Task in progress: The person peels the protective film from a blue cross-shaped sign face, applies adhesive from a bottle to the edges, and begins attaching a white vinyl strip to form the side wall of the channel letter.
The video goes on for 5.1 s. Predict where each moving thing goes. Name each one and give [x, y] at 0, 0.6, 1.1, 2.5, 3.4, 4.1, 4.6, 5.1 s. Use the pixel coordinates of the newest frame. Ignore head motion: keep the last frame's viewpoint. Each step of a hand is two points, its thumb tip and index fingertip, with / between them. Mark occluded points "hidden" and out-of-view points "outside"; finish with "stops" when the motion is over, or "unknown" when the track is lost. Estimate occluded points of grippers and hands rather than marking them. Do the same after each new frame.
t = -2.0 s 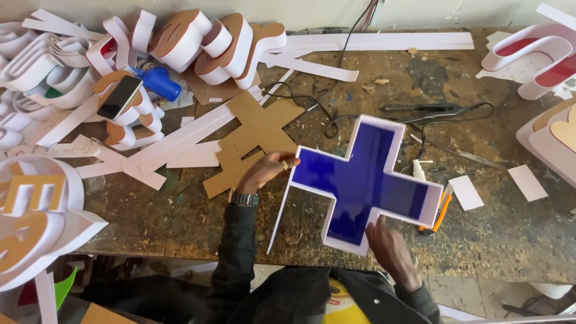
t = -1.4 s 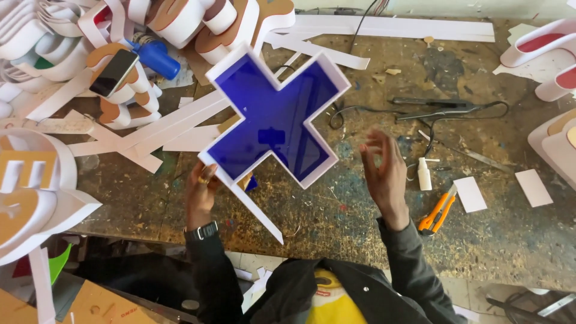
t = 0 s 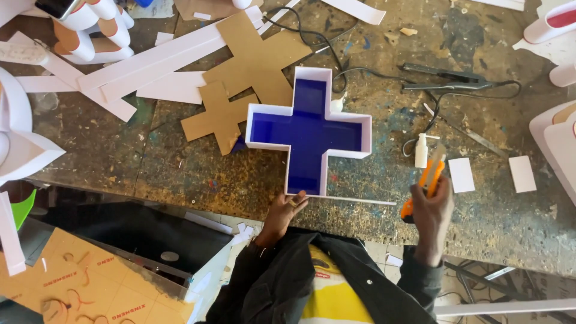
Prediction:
blue cross channel letter with white walls: [308, 132] [327, 124] [325, 121] [328, 123] [329, 121] stops
orange utility knife: [426, 184] [372, 199] [366, 194] [359, 198] hidden hidden hidden hidden
short white vinyl strip: [360, 200] [392, 178] stops
left hand: [301, 195]/[297, 187] [334, 207]/[323, 209] [355, 186]/[351, 186] [357, 179]/[356, 176] [359, 176]/[356, 174] stops
right hand: [413, 186]/[425, 181] [361, 202]/[364, 199] [362, 199]/[361, 205] [354, 199]/[356, 194] [352, 202]/[352, 199] [350, 197]/[348, 196] [348, 201]/[347, 199] [343, 209]/[347, 201]

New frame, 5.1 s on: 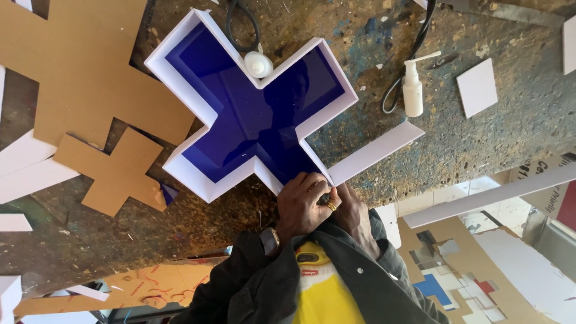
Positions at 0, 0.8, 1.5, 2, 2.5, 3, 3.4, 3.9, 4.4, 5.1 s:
blue cross channel letter with white walls: [255, 117] [252, 118] [264, 160] [247, 136] [242, 203] [228, 208] [205, 237] [234, 198] [305, 230] [304, 222]
orange utility knife: hidden [340, 180] [390, 197] stops
left hand: [331, 189]/[325, 195] [336, 186]/[330, 192] [253, 219]/[261, 226] [284, 204]/[279, 199] [238, 254]/[230, 215] outside [184, 311]/[130, 300] [204, 266]/[182, 239] [255, 316]/[203, 302] [254, 318]/[184, 306]
right hand: [329, 199]/[331, 181] [335, 187]/[337, 183] [338, 142]/[349, 124] [241, 47]/[274, 27] [362, 187]/[367, 121] [333, 220]/[298, 168] [321, 181]/[287, 200] [324, 181]/[293, 198] [333, 192]/[289, 197] [315, 194]/[284, 203]

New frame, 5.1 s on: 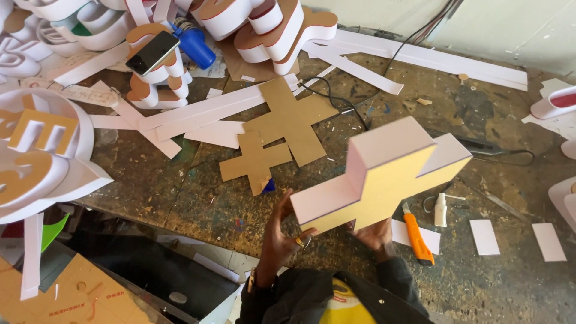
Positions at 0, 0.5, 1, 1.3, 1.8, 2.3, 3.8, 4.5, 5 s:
blue cross channel letter with white walls: [383, 180] [344, 194] [339, 203] [331, 212] [309, 175] [306, 161] [331, 151] [322, 176] [311, 167]
left hand: [316, 232]/[288, 190] [281, 220]/[263, 187] [276, 223]/[258, 194] [275, 223]/[262, 203] [292, 229]/[285, 200] [285, 223]/[284, 208] [284, 212]/[311, 200] [310, 216]/[318, 196] [298, 230]/[314, 215]
right hand: [377, 202]/[353, 204] [383, 216]/[358, 205] [376, 217]/[362, 208] [382, 225]/[364, 209] [396, 226]/[389, 229] [381, 176]/[360, 168] [354, 214]/[337, 202] [361, 221]/[335, 212] [348, 240]/[332, 220]

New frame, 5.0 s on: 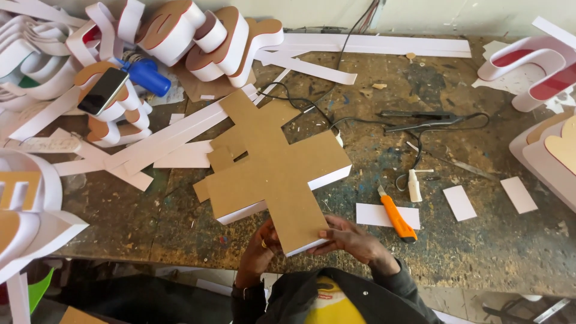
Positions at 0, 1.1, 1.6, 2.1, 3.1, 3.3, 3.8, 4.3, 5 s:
blue cross channel letter with white walls: [277, 171] [191, 35] [155, 1] [169, 26] stops
large flat blue cross with brown film: [270, 117] [270, 117] [270, 117] [270, 117] [255, 128] [256, 130] [259, 136] [282, 184] [283, 186]
small flat blue cross with brown film: [216, 171] [216, 171] [216, 171] [216, 171] [183, 185] [173, 191] stops
left hand: [272, 236]/[289, 217] [221, 60]/[227, 65] [182, 8]/[192, 33] [196, 58]/[201, 66] [223, 167]/[216, 153] [239, 159]/[223, 139] [254, 168]/[229, 143] [250, 216]/[246, 207] [253, 207]/[290, 199]
right hand: [322, 235]/[306, 218] [319, 213]/[315, 214] unknown

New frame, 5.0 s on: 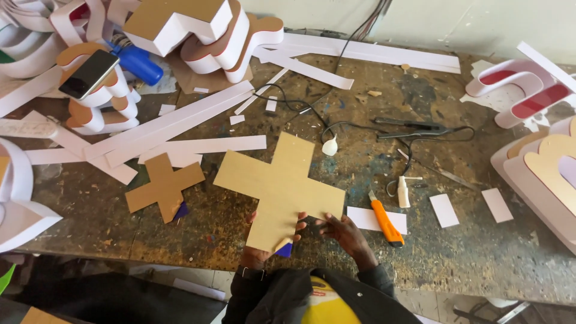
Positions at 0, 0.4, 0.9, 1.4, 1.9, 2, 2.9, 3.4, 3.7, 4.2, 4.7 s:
large flat blue cross with brown film: [282, 189] [279, 192] [285, 194] [283, 197] [261, 195] [266, 194] [270, 196] [287, 197] [289, 198] [225, 196] [281, 192]
scrap of brown protective film: hidden hidden [282, 238] [333, 185] [318, 198] [275, 223] [293, 217] [347, 192] [394, 186] [441, 198] [314, 205]
left hand: [252, 208]/[290, 203] [255, 213]/[282, 203] [265, 218]/[288, 206] [274, 229]/[305, 220] [240, 229]/[273, 209] [249, 228]/[277, 214] [277, 249]/[289, 234] [283, 237]/[288, 243] [274, 252]/[305, 227] [215, 234]/[253, 212] [256, 223]/[292, 219]
right hand: [327, 214]/[323, 214] [292, 248]/[290, 231] [290, 235]/[288, 232] [357, 176]/[352, 174] [327, 202]/[324, 194] [288, 228]/[283, 221] [300, 215]/[301, 218] [363, 180]/[364, 184] [411, 182]/[412, 186] [452, 200]/[453, 205] [319, 200]/[312, 200]

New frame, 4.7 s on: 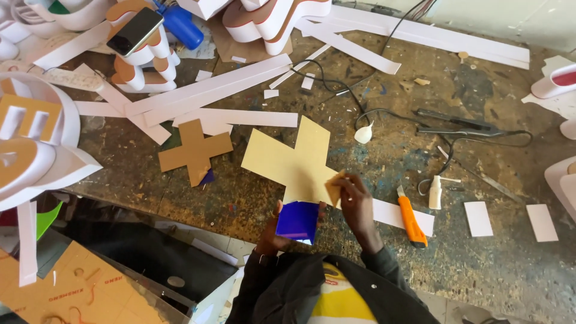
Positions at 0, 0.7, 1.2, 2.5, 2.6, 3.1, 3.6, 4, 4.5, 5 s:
large flat blue cross with brown film: [303, 171] [305, 173] [307, 177] [307, 176] [308, 176] [304, 180] [306, 181] [304, 179] [302, 184] [249, 187]
scrap of brown protective film: [335, 188] [315, 182] [294, 197] [294, 194] [293, 197] [306, 193] [290, 200] [296, 196] [289, 198] [273, 195]
left hand: [275, 198]/[311, 200] [277, 213]/[303, 213] [281, 203]/[305, 197] [301, 212]/[307, 210] [297, 213]/[305, 211] [285, 209]/[307, 205] [282, 210]/[304, 207] [283, 205]/[304, 205] [280, 210]/[300, 205] [245, 219]/[261, 207]
right hand: [341, 184]/[334, 183] [317, 186]/[317, 183] [293, 206]/[295, 205] [290, 207]/[293, 200] [294, 206]/[293, 203] [312, 182]/[313, 182] [288, 204]/[291, 201] [299, 201]/[300, 198] [292, 205]/[295, 208] [277, 197]/[278, 193]

